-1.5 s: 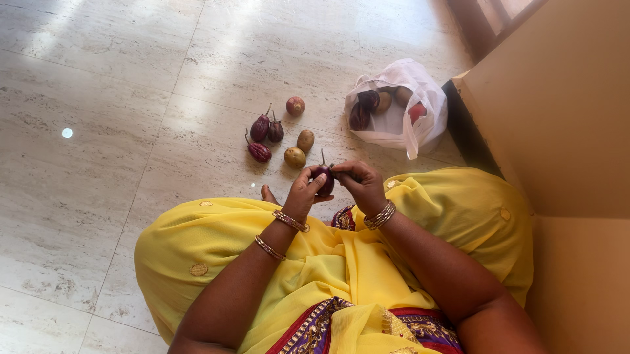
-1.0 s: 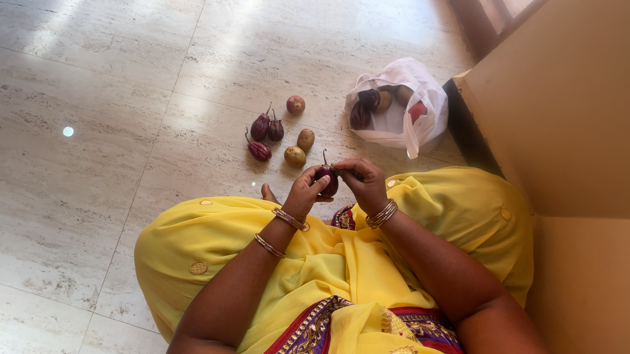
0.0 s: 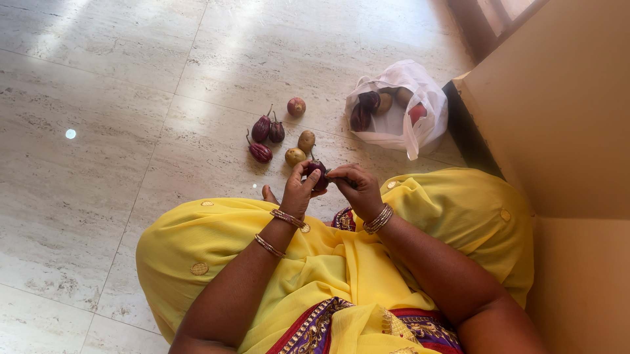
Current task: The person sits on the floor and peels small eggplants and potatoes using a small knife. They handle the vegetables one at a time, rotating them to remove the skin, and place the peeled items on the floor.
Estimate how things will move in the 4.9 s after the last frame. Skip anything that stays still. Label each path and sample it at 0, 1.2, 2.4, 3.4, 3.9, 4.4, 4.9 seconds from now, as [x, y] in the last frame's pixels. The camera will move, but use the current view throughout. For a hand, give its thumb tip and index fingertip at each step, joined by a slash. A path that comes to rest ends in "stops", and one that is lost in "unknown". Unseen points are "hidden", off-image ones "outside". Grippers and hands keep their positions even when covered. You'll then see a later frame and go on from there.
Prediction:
left hand: [316, 171]/[313, 161] [327, 177]/[326, 165] [321, 173]/[318, 162] [321, 174]/[320, 163] [326, 178]/[322, 164] stops

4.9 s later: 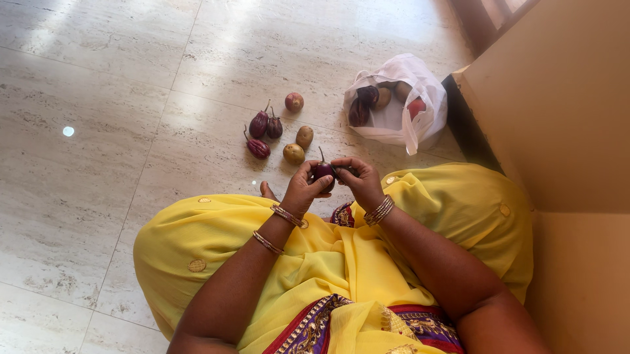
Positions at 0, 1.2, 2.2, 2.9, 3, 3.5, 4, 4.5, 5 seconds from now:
small purple eggplant: [323, 175] [320, 172] [327, 175] [326, 174] [322, 171] [329, 173] [331, 175] [314, 165] [288, 142]
left hand: [328, 177]/[324, 164] [322, 174]/[318, 160] [331, 181]/[328, 163] [327, 179]/[323, 160] [324, 177]/[319, 157] [328, 180]/[324, 161] [331, 183]/[327, 163] [319, 172]/[310, 152] [260, 118]/[247, 110]
right hand: [337, 170]/[333, 164] [337, 169]/[331, 163] [340, 170]/[335, 165] [338, 169]/[333, 164] [338, 172]/[333, 165] [340, 167]/[335, 162] [343, 166]/[336, 162] [342, 168]/[335, 162] [346, 165]/[343, 155]

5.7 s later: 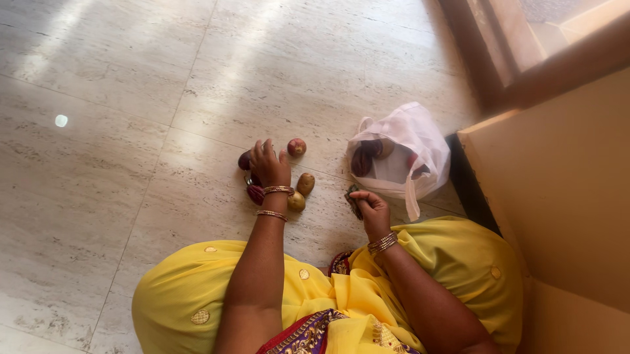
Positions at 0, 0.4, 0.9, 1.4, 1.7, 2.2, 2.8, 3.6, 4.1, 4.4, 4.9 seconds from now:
small dark green scraping tool: [353, 201] [401, 175] [411, 173] [399, 181] [369, 200] [335, 224] [342, 215] [334, 220] [336, 217] stops
large yellow-brown potato: [386, 148] [386, 148] [369, 166] [350, 187] [332, 212] [320, 209] [324, 211] [324, 209] [321, 210] [327, 215] [324, 211]
left hand: [284, 150]/[270, 140] [388, 166]/[387, 156] [397, 151]/[397, 132] [354, 190]/[350, 175] [329, 210]/[331, 198] [314, 209]/[316, 196] [321, 211]/[324, 198] [323, 211]/[323, 197] [318, 207]/[321, 200] [325, 211]/[327, 203] [322, 208]/[321, 200]
right hand: [358, 197]/[354, 193] [405, 177]/[411, 165] [407, 176]/[416, 164] [397, 184]/[405, 172] [369, 202]/[368, 193] [339, 231]/[335, 226] [346, 224]/[340, 218] [341, 230]/[336, 225] [342, 226]/[337, 220] [346, 221]/[341, 216] [344, 222]/[341, 216]

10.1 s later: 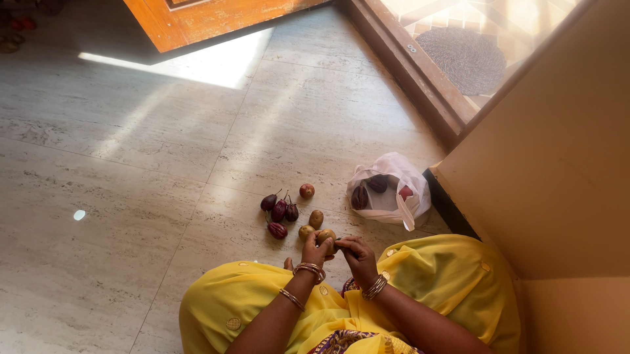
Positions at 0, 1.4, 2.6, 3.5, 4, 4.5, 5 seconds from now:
large yellow-brown potato: [326, 240] [336, 248] [322, 237] [323, 242] [329, 248] stops
left hand: [330, 239]/[326, 233] [336, 242]/[331, 238] [325, 233]/[320, 230] [338, 249]/[323, 236] [337, 260]/[324, 239] stops

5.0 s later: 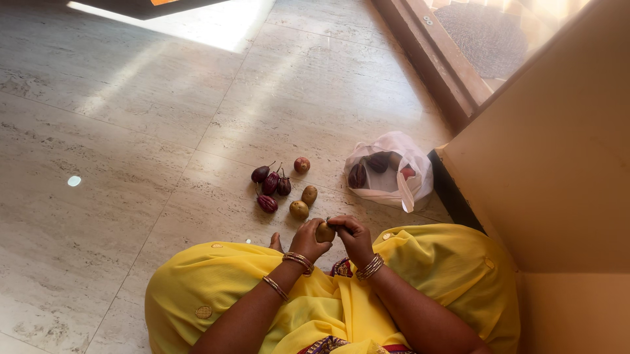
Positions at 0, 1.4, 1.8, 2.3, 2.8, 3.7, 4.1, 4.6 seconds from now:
large yellow-brown potato: [325, 232] [321, 229] [316, 224] [309, 222] [313, 223] [317, 218] stops
left hand: [330, 243]/[322, 222] [327, 243]/[319, 218] [328, 234]/[314, 213] [320, 221]/[312, 215] [322, 221]/[314, 214] stops

